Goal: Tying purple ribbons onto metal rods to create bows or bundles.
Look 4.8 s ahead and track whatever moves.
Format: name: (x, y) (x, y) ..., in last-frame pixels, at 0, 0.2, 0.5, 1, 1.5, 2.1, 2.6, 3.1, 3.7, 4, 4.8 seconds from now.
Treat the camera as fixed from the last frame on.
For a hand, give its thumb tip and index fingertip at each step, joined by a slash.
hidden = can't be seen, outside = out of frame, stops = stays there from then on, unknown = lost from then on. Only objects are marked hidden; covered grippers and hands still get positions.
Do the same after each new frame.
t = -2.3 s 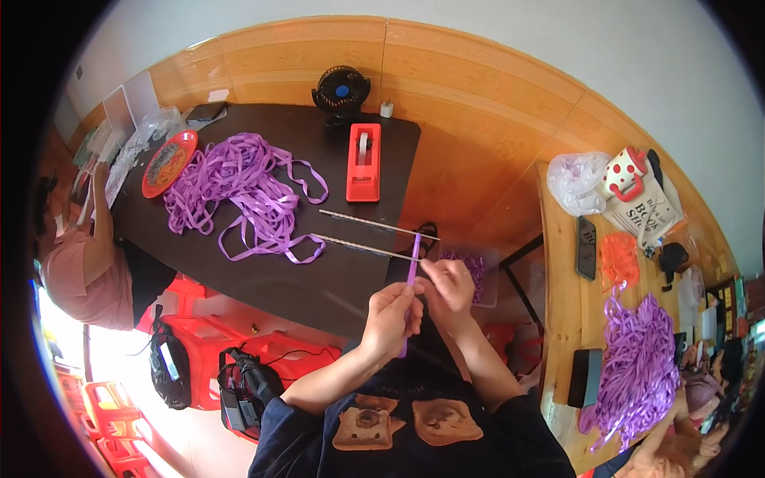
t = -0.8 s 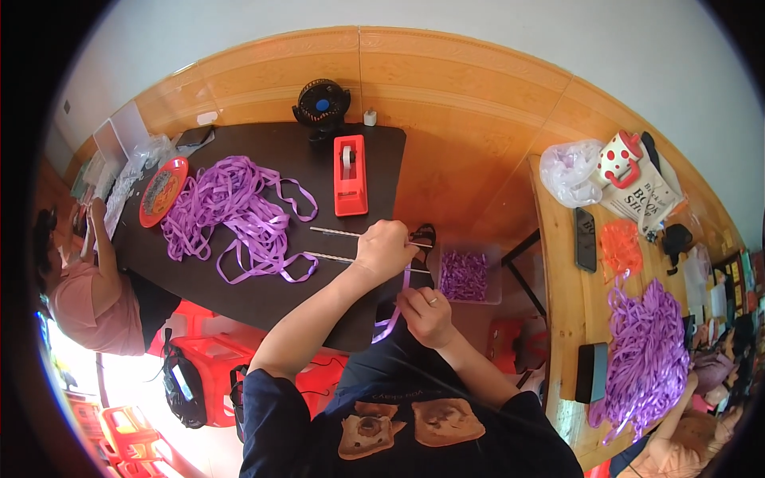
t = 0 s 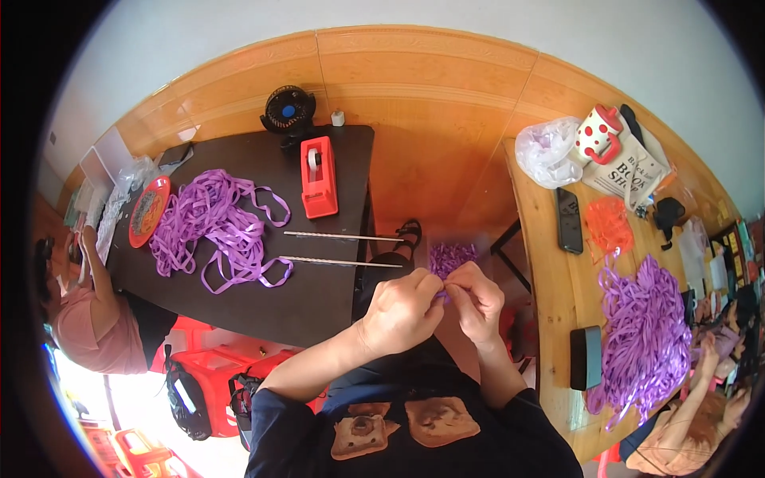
purple ribbon loop: (442, 295) (437, 306) (431, 302) (418, 331) (416, 316) (421, 292) (390, 254) (392, 280) (384, 309) stops
left hand: (438, 299)/(436, 291) (429, 304)/(429, 295) (425, 310)/(427, 302) (424, 311)/(427, 323) (412, 310)/(421, 313) (421, 296)/(425, 295) (391, 265)/(393, 263) (398, 321)/(402, 319) (384, 359)/(386, 360) (381, 355)/(382, 354) (382, 344)/(384, 345)
right hand: (451, 287)/(448, 287) (441, 298)/(441, 298) (439, 303)/(441, 305) (432, 314)/(438, 310) (437, 309)/(431, 297) (430, 258)/(424, 249) (384, 228)/(382, 220) (388, 296)/(390, 292) (386, 369)/(385, 376) (382, 381)/(377, 384) (387, 370)/(384, 374)

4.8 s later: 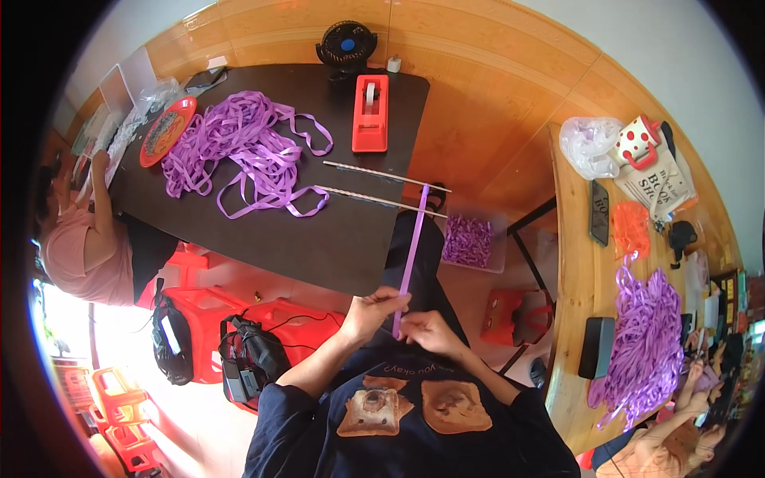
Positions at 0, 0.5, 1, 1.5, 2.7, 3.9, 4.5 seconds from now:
purple ribbon loop: (411, 258) (414, 259) (427, 250) (431, 187) (417, 225) (420, 233) (430, 188)
left hand: (404, 299)/(406, 301) (408, 305)/(409, 308) (399, 290)/(415, 284) (427, 241)/(434, 231) (412, 266)/(419, 264) (413, 294)/(416, 291) (430, 251)/(432, 239)
right hand: (401, 328)/(396, 332) (416, 265)/(410, 252) (435, 229)/(430, 213) (436, 158)/(429, 161) (438, 253)/(434, 255) (418, 270)/(414, 257) (429, 169)/(435, 174)

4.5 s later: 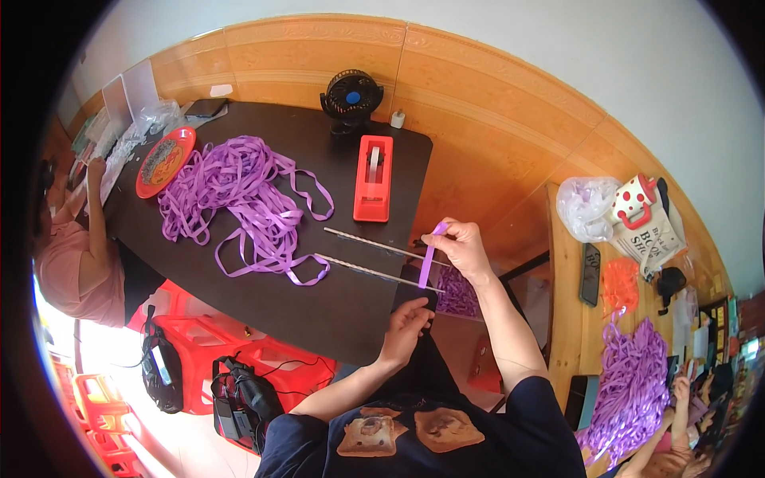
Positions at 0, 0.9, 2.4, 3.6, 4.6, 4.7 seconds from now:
purple ribbon loop: (428, 257) (416, 271) (421, 272) (419, 288) (422, 273) (422, 273)
left hand: (425, 314)/(427, 302) (417, 280)/(417, 269) (398, 271)/(428, 284) (407, 274)/(436, 276) (401, 274)/(432, 283) (401, 274)/(432, 283)
right hand: (428, 238)/(433, 243) (419, 293)/(415, 280) (434, 296)/(426, 296) (376, 194)/(375, 200) (435, 253)/(436, 261) (435, 257)/(437, 265)

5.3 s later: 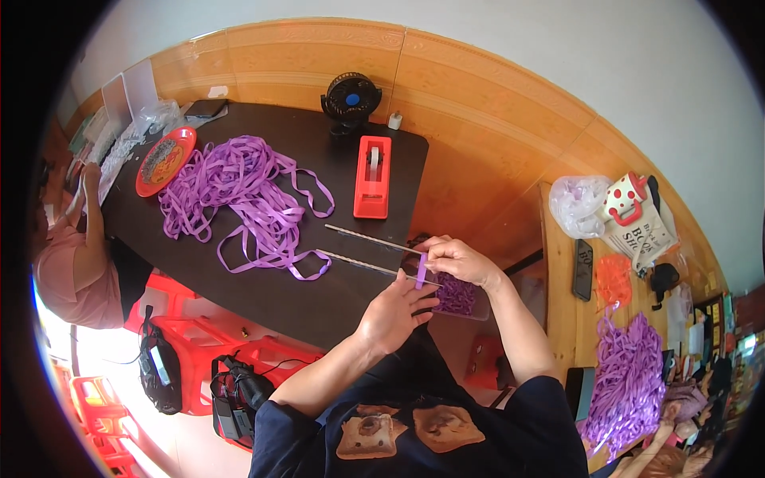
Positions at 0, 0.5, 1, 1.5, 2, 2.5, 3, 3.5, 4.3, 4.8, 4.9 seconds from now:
right hand: (429, 268)/(432, 273) (423, 268)/(431, 271) (421, 264)/(433, 264) (421, 269)/(430, 270) (433, 275)/(426, 273) (417, 273)/(405, 270) (445, 269)/(443, 261) (434, 271)/(431, 255) (434, 275)/(431, 263) (423, 262)/(444, 231) (421, 266)/(440, 228)

